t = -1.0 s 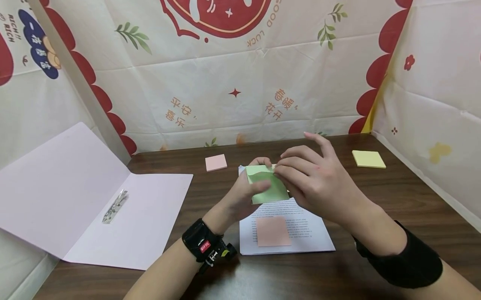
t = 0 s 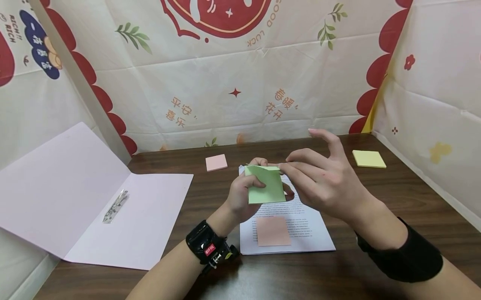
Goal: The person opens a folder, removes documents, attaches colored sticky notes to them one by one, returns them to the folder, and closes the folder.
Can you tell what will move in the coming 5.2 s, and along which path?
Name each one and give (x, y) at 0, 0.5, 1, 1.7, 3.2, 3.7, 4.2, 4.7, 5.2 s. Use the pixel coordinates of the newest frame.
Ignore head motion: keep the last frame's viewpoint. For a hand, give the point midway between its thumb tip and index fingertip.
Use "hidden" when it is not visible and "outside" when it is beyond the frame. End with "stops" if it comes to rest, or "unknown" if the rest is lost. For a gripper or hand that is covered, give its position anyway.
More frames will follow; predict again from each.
green sticky note pad: (265, 187) (262, 183) (246, 166) (195, 160) (196, 165) stops
single green sticky note: (264, 170) (271, 163) (270, 159) (271, 163) (285, 155) (292, 168) (281, 177) (278, 191) (277, 193)
left hand: (272, 178) (272, 173) (253, 157) (194, 147) (276, 149) (283, 162) (276, 173) (276, 186) (275, 187)
right hand: (291, 166) (295, 161) (294, 160) (293, 164) (294, 165) (311, 153) (300, 163) (291, 201) (287, 220)

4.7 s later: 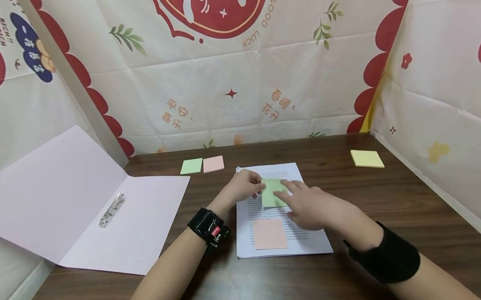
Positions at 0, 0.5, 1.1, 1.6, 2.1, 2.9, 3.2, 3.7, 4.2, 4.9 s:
single green sticky note: (274, 193) (273, 195) (273, 196) (274, 197) (274, 197) (272, 197) (271, 199) (273, 203) (277, 202) (279, 200)
left hand: (272, 187) (271, 189) (271, 191) (274, 193) (272, 203) (271, 199) (272, 199) (274, 203) (274, 204) (293, 236)
right hand: (287, 203) (283, 222) (284, 222) (287, 221) (288, 222) (284, 194) (281, 195) (280, 199) (294, 198) (303, 196)

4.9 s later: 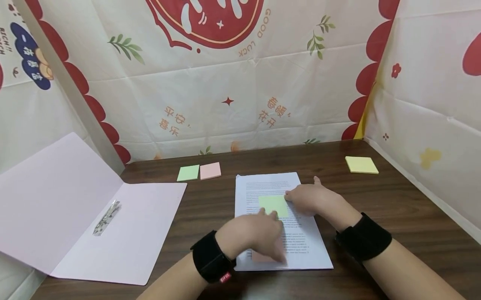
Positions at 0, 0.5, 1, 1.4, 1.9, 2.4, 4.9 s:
stapled printed document: (278, 217) (279, 218) (279, 219) (275, 211) (271, 210) (275, 223) (283, 238)
left hand: (290, 241) (297, 257) (284, 228) (246, 172) (212, 157) (195, 175) (277, 235)
right hand: (299, 201) (299, 200) (319, 171) (318, 186) (285, 250) (290, 266) unknown

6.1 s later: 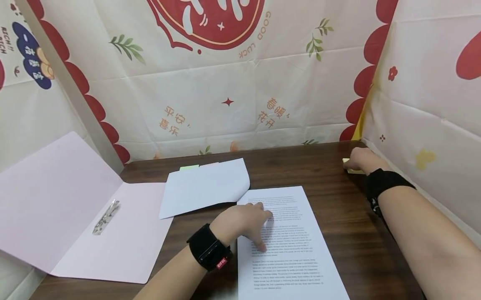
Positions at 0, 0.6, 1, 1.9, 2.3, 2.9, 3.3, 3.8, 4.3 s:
yellow sticky note pad: (351, 167) (324, 132) (293, 162) (286, 185) (286, 176) (294, 187) (282, 178) stops
single yellow sticky note: hidden hidden hidden hidden hidden (276, 179) (276, 173) (287, 182) (287, 181)
left hand: (277, 234) (283, 195) (276, 149) (283, 149) (270, 152) (292, 177) (286, 172) (290, 175) (290, 175)
right hand: (360, 166) (329, 132) (297, 160) (290, 181) (300, 173) (305, 172) (305, 177) (299, 184) (299, 183)

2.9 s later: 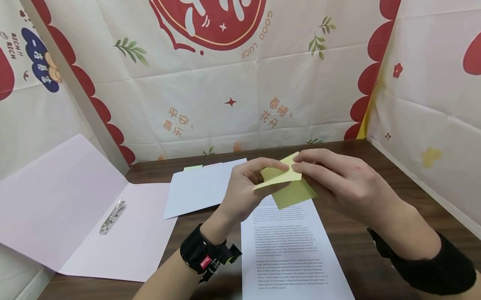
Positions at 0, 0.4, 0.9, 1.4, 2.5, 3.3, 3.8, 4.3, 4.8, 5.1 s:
yellow sticky note pad: (289, 184) (280, 176) (285, 177) (285, 176) (259, 160) (167, 164) (172, 169) stops
single yellow sticky note: (277, 178) (278, 172) (289, 181) (288, 180) (290, 163) (291, 163) (291, 165) (290, 165) (290, 164) (287, 170)
left hand: (294, 176) (288, 171) (292, 174) (292, 174) (263, 150) (166, 157) (169, 165) (184, 142) (273, 159) (272, 163)
right hand: (306, 170) (306, 176) (301, 183) (300, 183) (308, 164) (307, 167) (306, 169) (305, 169) (304, 167) (302, 173)

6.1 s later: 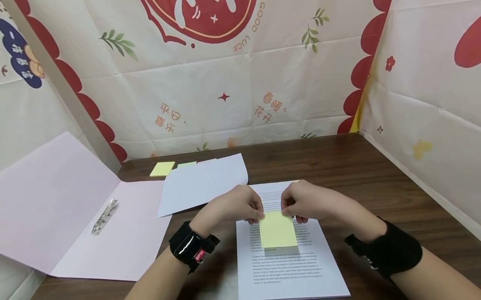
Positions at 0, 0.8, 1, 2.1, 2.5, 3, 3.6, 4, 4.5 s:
single yellow sticky note: (277, 229) (277, 236) (279, 237) (275, 241) (276, 239) (278, 239) (275, 241) (278, 240) (279, 240)
right hand: (291, 217) (293, 224) (295, 223) (285, 245) (292, 249) (294, 249) (281, 250) (298, 251) (302, 236)

